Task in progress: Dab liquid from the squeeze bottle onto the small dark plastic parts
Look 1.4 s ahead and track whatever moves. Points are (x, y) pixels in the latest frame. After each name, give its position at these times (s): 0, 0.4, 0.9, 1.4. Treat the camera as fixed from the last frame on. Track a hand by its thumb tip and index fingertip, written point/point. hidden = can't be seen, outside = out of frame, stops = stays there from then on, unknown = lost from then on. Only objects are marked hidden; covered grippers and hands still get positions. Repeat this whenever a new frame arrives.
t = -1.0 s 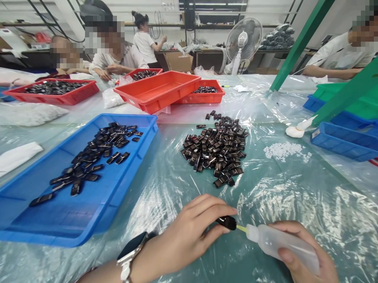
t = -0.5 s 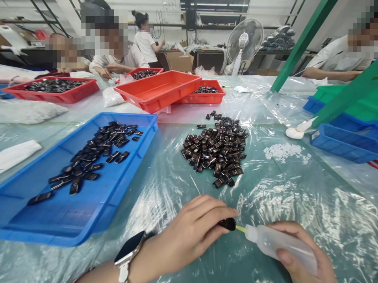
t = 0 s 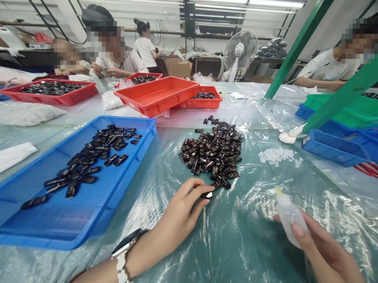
translucent squeeze bottle with yellow nozzle: (291, 219) (272, 190) stops
small dark plastic part: (207, 195) (200, 188) (200, 189) (209, 200)
left hand: (205, 199)/(217, 191) (202, 192)/(208, 184) (200, 192)/(206, 186) (209, 202)/(215, 196)
right hand: (284, 220)/(281, 202) (268, 208)/(274, 197) (210, 202)/(203, 209) (224, 192)/(220, 203)

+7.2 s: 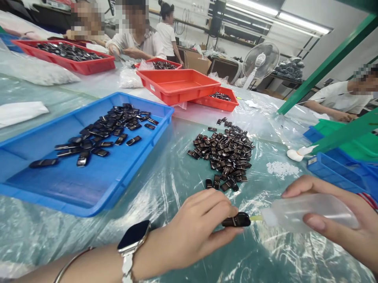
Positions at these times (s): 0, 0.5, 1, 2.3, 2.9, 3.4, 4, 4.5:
translucent squeeze bottle with yellow nozzle: hidden hidden (303, 210) (303, 211) (313, 223) (312, 222) (310, 221) (309, 220)
small dark plastic part: (237, 220) (236, 219) (235, 219) (235, 219) (230, 204) (233, 209) stops
left hand: (241, 233)/(238, 222) (240, 231)/(236, 220) (241, 231)/(237, 220) (239, 229)/(236, 218) (233, 209)/(238, 205) (234, 220)/(240, 205) stops

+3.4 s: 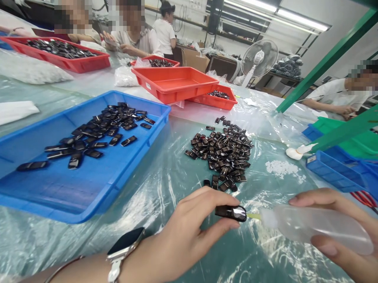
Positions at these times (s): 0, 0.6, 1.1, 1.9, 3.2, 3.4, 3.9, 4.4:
translucent squeeze bottle with yellow nozzle: (314, 226) (311, 225) (310, 223) (310, 223) (299, 191) (298, 189) (288, 187) (288, 187)
small dark plastic part: (231, 212) (230, 212) (231, 212) (233, 213) (223, 192) (220, 189) (216, 184) (216, 184)
small dark plastic part: hidden hidden hidden hidden hidden hidden (221, 197) (229, 209)
left hand: (233, 224)/(239, 208) (234, 223)/(238, 208) (235, 224)/(239, 208) (237, 225)/(240, 209) (221, 198)/(232, 186) (220, 192)/(229, 189) (226, 192)/(231, 193) (229, 214)/(241, 206)

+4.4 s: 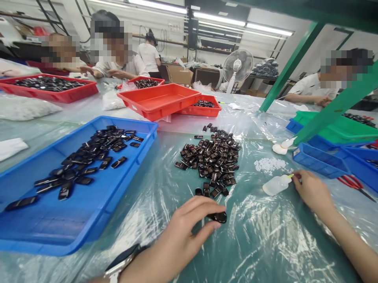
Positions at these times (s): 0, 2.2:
left hand: (218, 221)/(229, 211) (179, 174)/(181, 159)
right hand: (289, 174)/(291, 175) (280, 193)/(292, 173)

